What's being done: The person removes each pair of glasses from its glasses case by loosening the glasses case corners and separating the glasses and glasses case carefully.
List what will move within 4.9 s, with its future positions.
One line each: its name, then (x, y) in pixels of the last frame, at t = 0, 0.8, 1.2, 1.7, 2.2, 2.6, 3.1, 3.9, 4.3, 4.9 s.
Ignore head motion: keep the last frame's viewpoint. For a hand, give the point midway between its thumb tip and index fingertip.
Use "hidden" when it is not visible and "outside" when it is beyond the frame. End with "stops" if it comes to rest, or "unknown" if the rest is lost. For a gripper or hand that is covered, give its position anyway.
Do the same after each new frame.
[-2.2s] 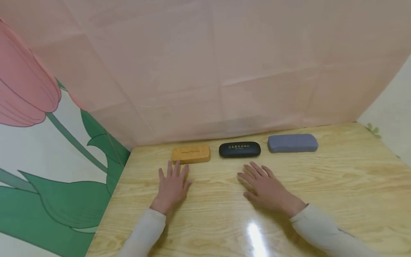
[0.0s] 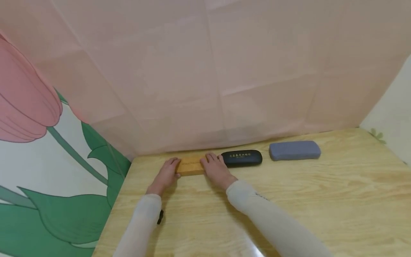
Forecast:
orange glasses case: (192, 166) (192, 168) (192, 168) (192, 170) (192, 172) (194, 174) (195, 177) (195, 177) (196, 177) (208, 177)
left hand: (187, 167) (188, 168) (188, 170) (188, 172) (188, 174) (188, 176) (189, 178) (190, 178) (191, 177) (202, 178)
right hand: (211, 166) (209, 168) (210, 166) (211, 169) (212, 171) (213, 174) (215, 176) (215, 175) (216, 175) (227, 175)

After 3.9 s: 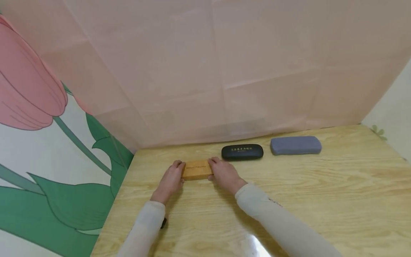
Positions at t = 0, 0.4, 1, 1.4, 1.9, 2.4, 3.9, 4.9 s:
orange glasses case: (197, 170) (198, 170) (209, 170) (217, 170) (228, 170) (236, 170) (240, 178) (240, 178)
left hand: (192, 171) (192, 171) (204, 171) (212, 172) (222, 171) (230, 170) (233, 178) (234, 178)
right hand: (216, 169) (217, 169) (229, 169) (238, 169) (248, 169) (258, 169) (262, 176) (258, 175)

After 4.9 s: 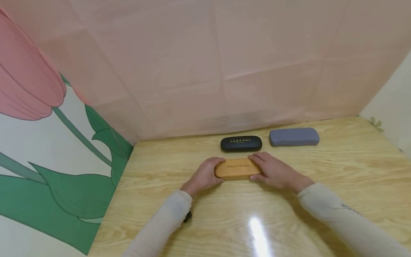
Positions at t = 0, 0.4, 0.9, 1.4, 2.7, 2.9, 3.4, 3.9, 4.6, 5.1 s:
right hand: (257, 167) (256, 165) (257, 162) (256, 159) (257, 168) (251, 169) (248, 166) stops

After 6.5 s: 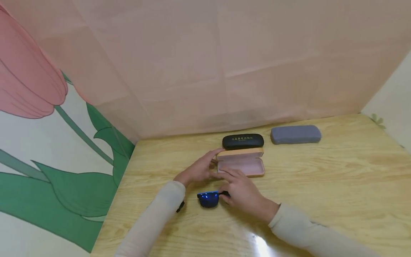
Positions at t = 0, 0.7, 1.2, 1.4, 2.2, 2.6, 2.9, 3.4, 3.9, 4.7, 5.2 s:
blue-lens sunglasses: (219, 198) (211, 206) stops
left hand: (229, 163) (229, 162) (229, 163) (230, 164) (232, 165) (232, 164) (232, 165) (234, 166) (235, 168) (235, 168) (235, 171)
right hand: (227, 195) (218, 203) (217, 201) (227, 190) (260, 148) (257, 149) (256, 150) (255, 151) (255, 155) (256, 160) (256, 163)

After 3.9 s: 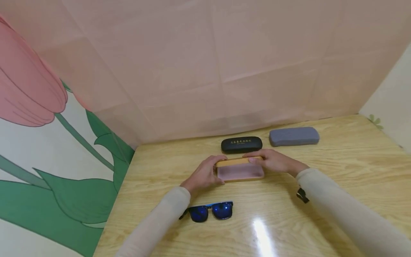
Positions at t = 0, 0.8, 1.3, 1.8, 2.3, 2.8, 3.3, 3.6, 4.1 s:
orange glasses case: (240, 169) (241, 170) (241, 169) (240, 170) (240, 170) (241, 171) (242, 171) (238, 170) (219, 169)
left hand: (234, 170) (234, 171) (235, 174) (235, 176) (236, 175) (245, 175) (243, 175) (237, 174) (221, 174)
right hand: (254, 157) (255, 163) (255, 166) (255, 170) (255, 173) (256, 173) (256, 172) (257, 172) (260, 171)

